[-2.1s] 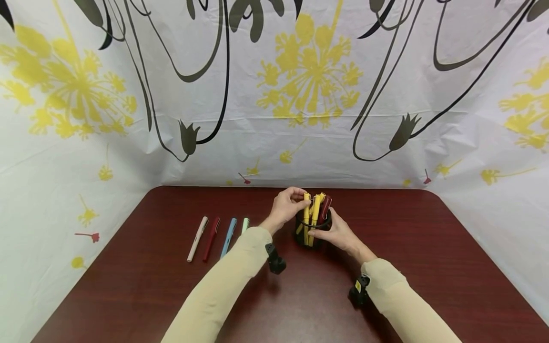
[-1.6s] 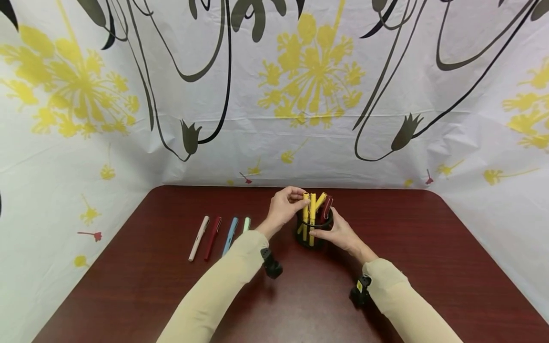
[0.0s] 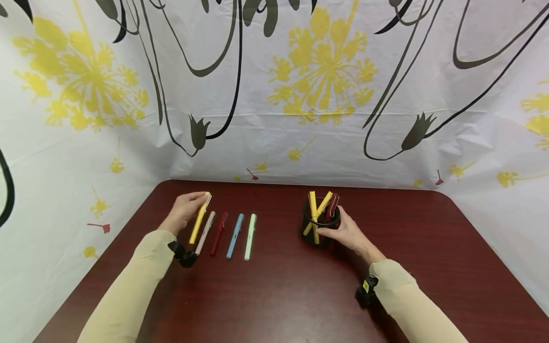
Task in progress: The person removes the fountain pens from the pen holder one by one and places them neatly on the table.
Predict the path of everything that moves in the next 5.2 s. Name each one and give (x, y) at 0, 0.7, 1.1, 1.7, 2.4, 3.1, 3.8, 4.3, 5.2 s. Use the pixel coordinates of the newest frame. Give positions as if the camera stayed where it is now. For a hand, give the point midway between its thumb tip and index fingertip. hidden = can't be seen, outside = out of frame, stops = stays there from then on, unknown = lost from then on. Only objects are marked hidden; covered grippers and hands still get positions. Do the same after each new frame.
yellow fountain pen: (199, 219) (191, 229) stops
left hand: (213, 194) (205, 211) (205, 211) (207, 206) (282, 199) (313, 194) (319, 194) stops

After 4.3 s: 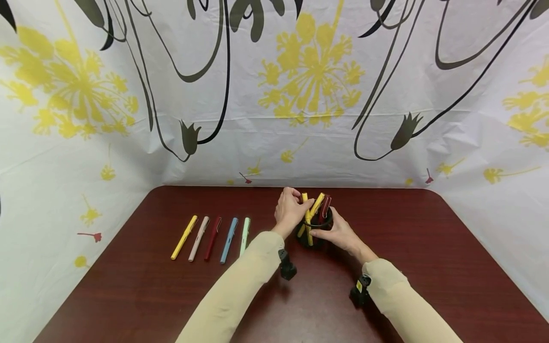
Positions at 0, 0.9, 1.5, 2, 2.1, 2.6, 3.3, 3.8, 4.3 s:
yellow fountain pen: (308, 218) (306, 219) (305, 216) (307, 209) (307, 208) (307, 203) (299, 200) (288, 199) (271, 205)
left hand: (311, 198) (310, 198) (310, 197) (310, 191) (310, 190) (307, 184) (294, 178) (280, 176) (265, 182)

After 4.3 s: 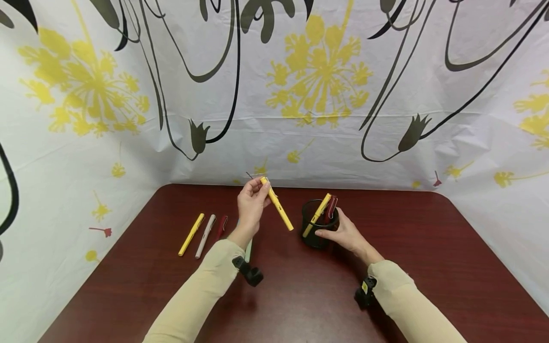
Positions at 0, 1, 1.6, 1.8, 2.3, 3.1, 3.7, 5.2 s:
yellow fountain pen: (278, 204) (234, 216) (202, 224) (191, 226) (175, 231) (177, 230) stops
left hand: (273, 181) (238, 191) (210, 199) (201, 199) (188, 206) (191, 209) stops

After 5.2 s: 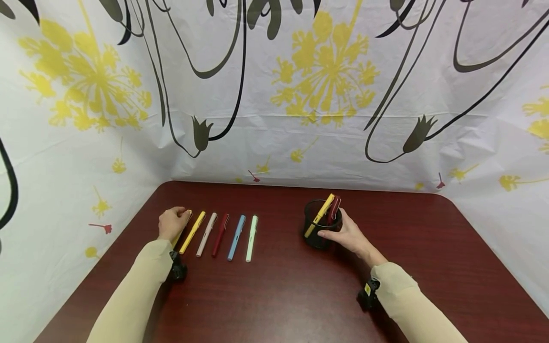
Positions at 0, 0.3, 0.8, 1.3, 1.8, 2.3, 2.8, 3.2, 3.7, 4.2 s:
left hand: (191, 209) (205, 199) (269, 198) (311, 196) (330, 196) (334, 195) (336, 197) stops

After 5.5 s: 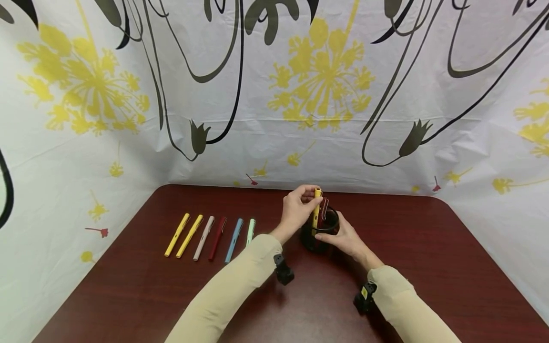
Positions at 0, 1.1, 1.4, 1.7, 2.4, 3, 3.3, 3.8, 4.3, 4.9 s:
yellow fountain pen: (316, 212) (278, 202) (259, 210) (242, 218) (223, 227) (192, 232) (182, 232) (167, 229) (163, 231) (163, 234)
left hand: (325, 193) (273, 179) (257, 185) (241, 193) (226, 203) (196, 206) (188, 207) (179, 205) (176, 210) (177, 213)

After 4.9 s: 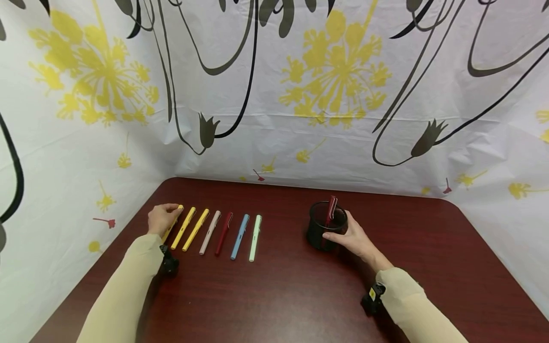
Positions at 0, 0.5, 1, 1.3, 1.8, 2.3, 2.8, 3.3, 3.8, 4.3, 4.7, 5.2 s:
left hand: (184, 207) (185, 207) (184, 207) (184, 207) (183, 204) (217, 194) (271, 197) (308, 198) (328, 197) (335, 196) (339, 197) (341, 198)

